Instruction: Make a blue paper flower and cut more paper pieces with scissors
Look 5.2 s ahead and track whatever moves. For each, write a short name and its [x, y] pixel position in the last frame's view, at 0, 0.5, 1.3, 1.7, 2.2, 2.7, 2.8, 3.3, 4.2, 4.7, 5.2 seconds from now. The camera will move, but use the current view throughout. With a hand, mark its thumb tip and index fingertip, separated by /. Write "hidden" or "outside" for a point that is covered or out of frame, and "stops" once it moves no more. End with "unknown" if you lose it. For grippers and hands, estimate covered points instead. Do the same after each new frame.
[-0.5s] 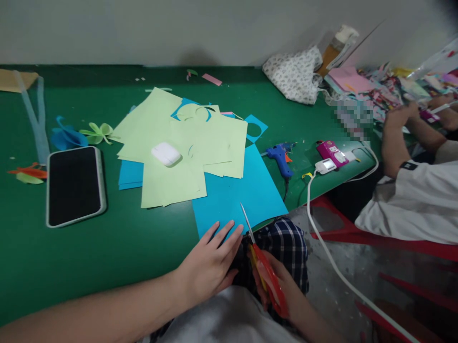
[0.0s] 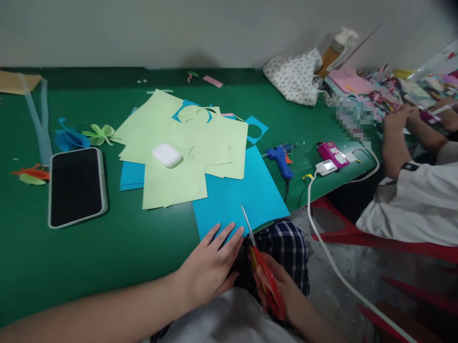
red and yellow scissors: [259, 260] [261, 259] [261, 255] [261, 255] [259, 254] [288, 268] [300, 261] [298, 231] [295, 216] stops
large blue paper sheet: [238, 199] [237, 199] [237, 199] [237, 199] [236, 199] [224, 204] [221, 208] [217, 212] [215, 215] stops
left hand: [241, 273]/[245, 239] [239, 273]/[245, 240] [240, 273]/[244, 239] [238, 272]/[244, 239] [240, 273]/[244, 240] [219, 268]/[223, 243] [212, 267]/[215, 248] [257, 235]/[265, 243] [258, 236]/[266, 247] [258, 233]/[264, 242] [259, 233]/[265, 243]
right hand: [255, 262]/[248, 261] [257, 259]/[250, 258] [258, 254]/[251, 257] [256, 253]/[249, 256] [256, 255]/[248, 257] [294, 286]/[276, 272] [302, 272]/[286, 263] [303, 240]/[294, 239] [304, 223]/[297, 227] [308, 225]/[297, 225] [303, 222]/[293, 224]

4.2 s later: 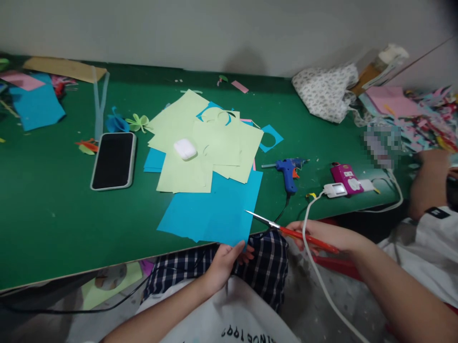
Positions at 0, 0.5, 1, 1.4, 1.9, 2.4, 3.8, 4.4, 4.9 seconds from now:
red and yellow scissors: [288, 231] [288, 231] [288, 229] [285, 226] [283, 225] [282, 226] [276, 225] stops
left hand: [247, 239]/[253, 252] [248, 237]/[253, 247] [249, 237]/[253, 248] [248, 238]/[253, 249] [250, 240]/[254, 252] [240, 235]/[251, 244] [241, 238]/[242, 250] [243, 240]/[245, 257] [247, 243]/[249, 258]
right hand: [294, 239]/[287, 242] [298, 243]/[288, 240] [294, 238]/[284, 238] [290, 235]/[284, 234] [286, 233]/[282, 234] [288, 238]/[282, 235] [277, 236]/[277, 236] stops

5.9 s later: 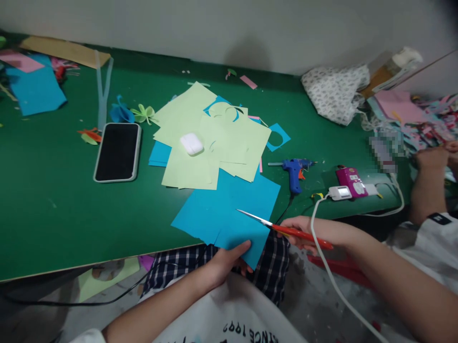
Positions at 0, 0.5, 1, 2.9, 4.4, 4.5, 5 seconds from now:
red and yellow scissors: [282, 230] [279, 253] [276, 242] [231, 215] [284, 134] [295, 134] [257, 147]
large blue paper sheet: [228, 212] [229, 213] [231, 212] [219, 198] stops
small blue paper rectangle: hidden hidden [241, 243] [197, 228] [237, 142] [232, 115] [206, 58]
left hand: [251, 241]/[252, 255] [253, 240]/[249, 254] [221, 235]/[234, 223] unknown
right hand: [289, 238]/[281, 238] [270, 247]/[265, 257] [259, 242]/[267, 237] [211, 226]/[221, 210] [261, 137]/[273, 130] [269, 135]/[277, 130] [237, 143]/[257, 131]

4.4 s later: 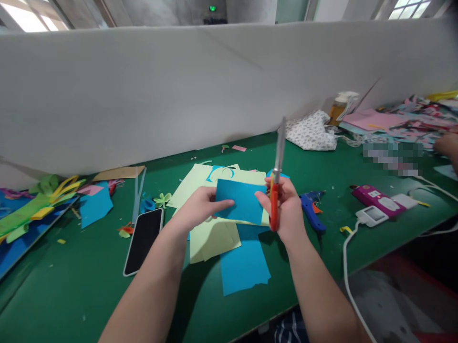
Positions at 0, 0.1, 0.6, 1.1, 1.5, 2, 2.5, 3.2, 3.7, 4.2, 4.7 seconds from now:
red and yellow scissors: [276, 184] [284, 181] [258, 200] [247, 209] [286, 192] [277, 195] [279, 195] [273, 198] [263, 213] [265, 225] [265, 225]
small blue paper rectangle: [240, 201] [231, 182] [205, 161] [202, 161] [237, 187] [249, 186] [246, 190] [249, 203] [227, 183] [247, 194] [248, 200]
left hand: [234, 201]/[230, 203] [228, 188]/[224, 190] [204, 172]/[203, 173] [201, 172]/[201, 169] [234, 190]/[231, 195] [242, 195]/[237, 196] [246, 195]/[247, 191] [246, 201]/[246, 182] [225, 183]/[216, 164] [245, 196]/[239, 179] [245, 202]/[243, 205]
right hand: [258, 192]/[266, 183] [263, 189]/[269, 182] [241, 203]/[254, 186] [229, 213]/[239, 186] [265, 189]/[275, 175] [257, 196]/[267, 182] [257, 193]/[267, 181] [256, 198]/[260, 183] [260, 217]/[254, 208] [250, 198]/[255, 203] [253, 199]/[259, 209]

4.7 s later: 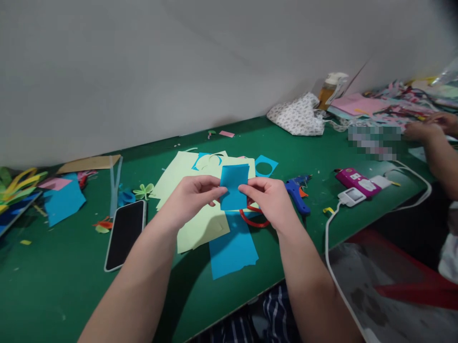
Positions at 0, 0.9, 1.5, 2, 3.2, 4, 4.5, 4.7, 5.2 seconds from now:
small blue paper rectangle: [234, 187] [234, 184] [237, 186] [233, 187] [236, 198] [234, 191] stops
left hand: [230, 189]/[228, 193] [231, 184]/[228, 191] [227, 187]/[227, 184] [233, 187]/[227, 189] [225, 188]/[225, 185] [229, 188]/[223, 157] [231, 186]/[230, 167] [228, 181]/[232, 176] [230, 190]/[235, 172]
right hand: [239, 185]/[245, 195] [240, 187]/[241, 186] [243, 185]/[246, 189] [240, 186]/[242, 192] [248, 190]/[241, 183] [243, 188]/[238, 180] [237, 189]/[235, 179] [237, 190]/[236, 180] [235, 189]/[232, 184]

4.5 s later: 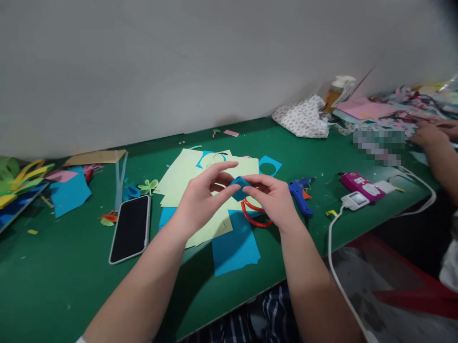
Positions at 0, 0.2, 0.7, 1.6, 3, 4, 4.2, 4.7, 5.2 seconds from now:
small blue paper rectangle: [240, 188] [239, 189] [238, 189] [241, 187] [234, 181] [236, 196] [236, 197] [238, 195] [241, 193]
left hand: [237, 185]/[237, 166] [235, 180]/[238, 174] [236, 188]/[241, 171] [236, 187]/[242, 176] [237, 181]/[236, 173] [237, 185]/[235, 184] [238, 187]/[236, 187] [238, 184]/[237, 185] [233, 182]/[232, 184]
right hand: [243, 188]/[242, 178] [243, 189]/[242, 179] [241, 188]/[238, 182] [250, 181]/[249, 178] [245, 182]/[244, 179] [242, 187]/[238, 184] [242, 187]/[237, 187] [246, 183]/[243, 186] [250, 182]/[247, 184]

